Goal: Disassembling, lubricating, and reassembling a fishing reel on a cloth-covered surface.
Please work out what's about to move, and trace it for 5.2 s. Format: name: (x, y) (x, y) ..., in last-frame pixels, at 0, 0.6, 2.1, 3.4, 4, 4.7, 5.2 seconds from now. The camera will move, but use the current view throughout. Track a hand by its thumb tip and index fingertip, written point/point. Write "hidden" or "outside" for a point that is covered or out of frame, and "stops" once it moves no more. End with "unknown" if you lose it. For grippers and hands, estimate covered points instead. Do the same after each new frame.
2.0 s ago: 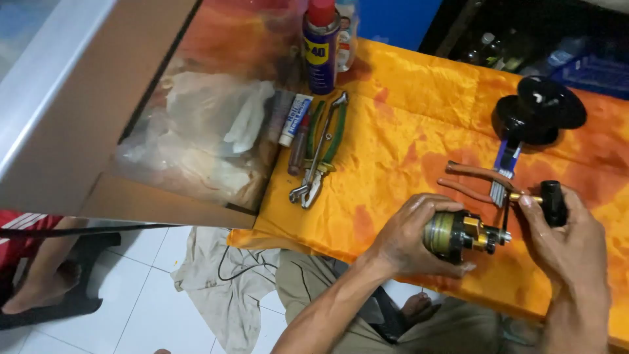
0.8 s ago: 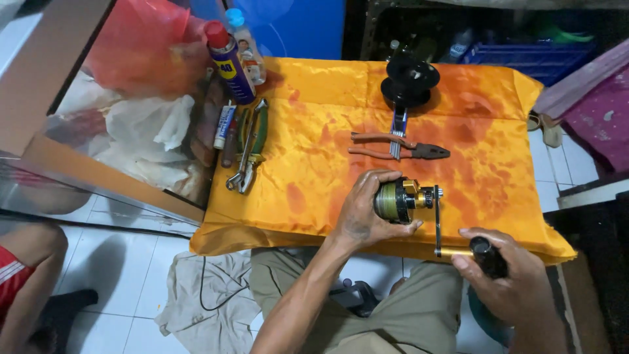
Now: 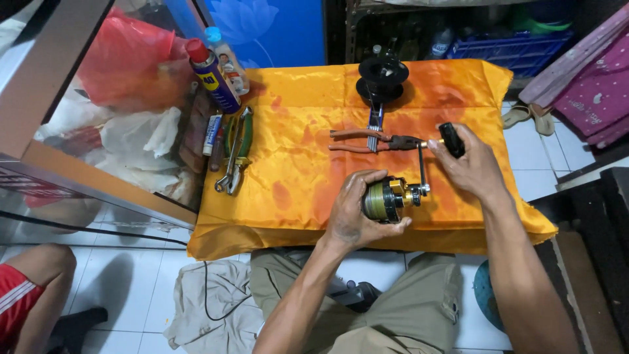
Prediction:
black and gold fishing reel: (389, 199) (384, 192) (349, 186) (327, 184) (330, 180) (297, 186) (298, 192)
left hand: (406, 219)/(383, 172) (403, 210)/(380, 164) (350, 207)/(327, 167) (342, 202)/(317, 163) (335, 197)/(305, 159) (311, 198)/(278, 163) (324, 208)/(294, 168)
right hand: (431, 146)/(440, 131) (453, 240)/(461, 217) (394, 146)/(400, 138) (354, 118)/(355, 87) (384, 160)/(390, 146) (376, 232)/(378, 208) (328, 183)/(327, 149)

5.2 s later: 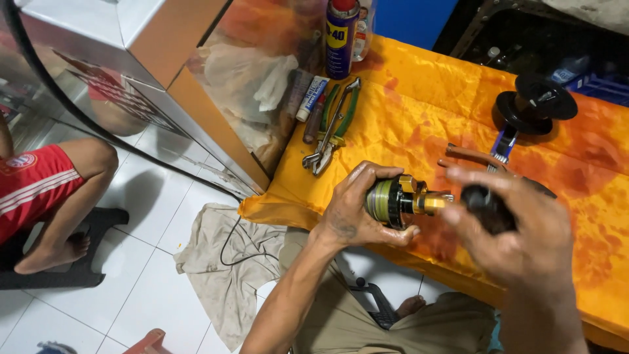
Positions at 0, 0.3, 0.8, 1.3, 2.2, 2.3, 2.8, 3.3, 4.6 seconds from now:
black and gold fishing reel: (396, 202) (398, 197) (417, 201) (396, 188) (444, 220) (443, 219) (442, 221) (439, 215) (391, 250)
orange-handled pliers: (484, 162) (484, 162) (484, 162) (484, 162) (484, 162) (484, 162) (484, 162) (487, 177) (388, 122)
left hand: (413, 229)/(400, 172) (412, 223)/(401, 169) (418, 221)/(422, 169) (414, 216)/(404, 155) (451, 248)/(466, 192) (452, 248)/(463, 193) (459, 254)/(460, 195) (458, 249)/(455, 188) (414, 273)/(402, 210)
right hand: (444, 210)/(463, 173) (436, 147)/(447, 108) (443, 129)/(459, 91) (507, 198)/(511, 171) (537, 273)/(541, 259) (525, 289)/(533, 258) (520, 186)/(532, 168) (492, 196)/(498, 171) (366, 139)/(374, 113)

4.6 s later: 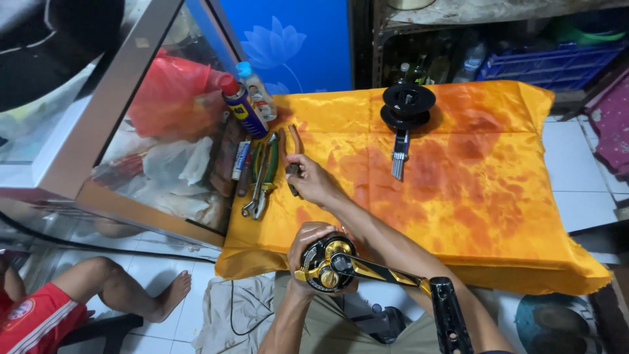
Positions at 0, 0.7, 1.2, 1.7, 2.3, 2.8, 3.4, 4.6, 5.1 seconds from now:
black and gold fishing reel: (327, 263) (347, 245) (354, 231) (357, 229) (358, 233) (363, 205) (400, 209) (409, 210) (399, 198)
hex key set in blue holder: (400, 152) (389, 155) (402, 143) (494, 145) (485, 167) (497, 181) stops
black plastic spool: (407, 106) (407, 106) (393, 107) (496, 104) (485, 123) (499, 127) stops
left hand: (354, 276)/(324, 226) (377, 267)/(349, 215) (381, 248)/(355, 208) (383, 248)/(358, 205) (382, 250)/(360, 209) (387, 224)/(364, 179) (400, 220)/(399, 185) (393, 222)/(413, 183) (383, 217)/(395, 170)
right hand: (291, 179)/(290, 157) (375, 155)/(389, 143) (398, 154)/(413, 148) (484, 155)/(499, 152) (475, 173)/(493, 170) (467, 241)/(463, 197) (408, 169)/(415, 145) (445, 216)/(449, 208) (417, 263)/(416, 257)

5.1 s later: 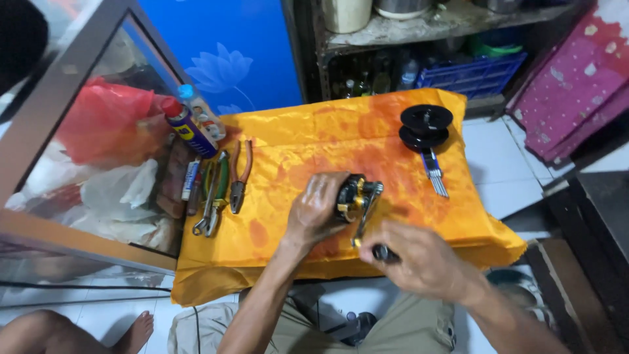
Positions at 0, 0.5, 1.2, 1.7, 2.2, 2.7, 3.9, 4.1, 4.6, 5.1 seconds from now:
black and gold fishing reel: (349, 199) (333, 192) (334, 193) (337, 186) (328, 165) (325, 156) (306, 145) (307, 145) (305, 145) (285, 147)
black plastic spool: (425, 127) (425, 127) (425, 127) (425, 127) (425, 127) (425, 127) (424, 131) (427, 130) (431, 108) (329, 87)
left hand: (341, 220)/(345, 174) (333, 218)/(331, 169) (326, 191)/(333, 170) (334, 185)/(335, 158) (331, 162)/(306, 131) (316, 141)/(323, 147) (285, 136)/(306, 137) (286, 136)/(307, 137) (283, 135)/(304, 135) (259, 143)/(280, 138)
right hand: (366, 254)/(365, 248) (390, 239)/(387, 232) (412, 133)/(391, 131) (332, 196)/(341, 156) (344, 145)/(339, 138) (329, 146)/(328, 127) (446, 125)/(462, 133) (450, 120)/(453, 132) (455, 111)/(461, 110) (361, 90)/(359, 87)

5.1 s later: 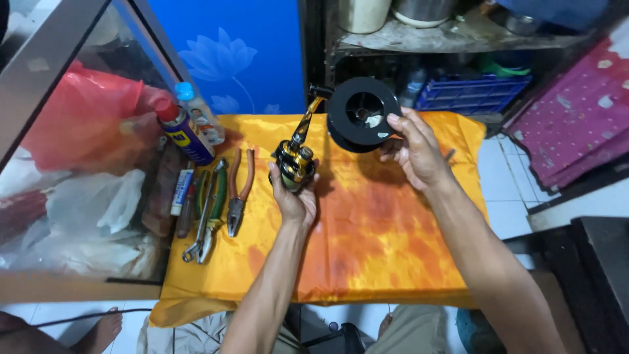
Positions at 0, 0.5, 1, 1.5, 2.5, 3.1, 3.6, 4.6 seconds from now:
black and gold fishing reel: (295, 164) (312, 182) (326, 198) (312, 193) (292, 164) (314, 172) stops
hex key set in blue holder: (457, 213) (457, 213) hidden hidden (426, 175) (446, 205) stops
black plastic spool: (363, 115) outside hidden hidden hidden hidden hidden hidden
left hand: (266, 158)/(289, 152) (291, 183)/(312, 169) (304, 196)/(321, 185) (292, 192)/(309, 179) (267, 161)/(281, 158) (290, 166)/(309, 162) (285, 166)/(304, 162) (293, 165)/(309, 163)
right hand: (391, 114)/(387, 107) outside unknown

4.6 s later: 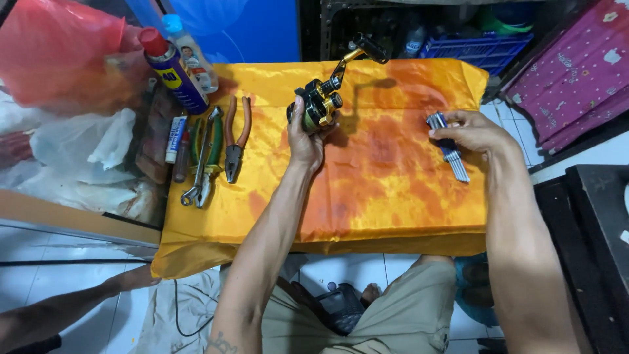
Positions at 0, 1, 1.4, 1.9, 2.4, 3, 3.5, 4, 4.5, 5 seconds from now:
black and gold fishing reel: (316, 106) (315, 106) (319, 103) (324, 107) (322, 104) (321, 105) (331, 101) (328, 111) (346, 129) (344, 134)
hex key set in blue holder: (447, 146) (420, 129) (259, 141) (264, 158) (257, 208) (221, 129) (224, 134) stops
left hand: (296, 97)/(311, 99) (297, 96)/(312, 100) (274, 116)/(284, 103) (321, 127)/(310, 104) (308, 96)/(314, 95) (306, 96)/(311, 95) (288, 120)/(299, 102) (303, 102)/(318, 90) (331, 115)/(339, 100) (335, 123)/(338, 104)
right hand: (436, 136)/(442, 121) (410, 120)/(409, 102) (252, 139)/(251, 114) (266, 161)/(260, 140) (269, 211)/(246, 189) (219, 136)/(227, 128) (269, 122)/(263, 100) (394, 103)/(405, 92) (399, 60)/(413, 36) (374, 107)/(384, 92)

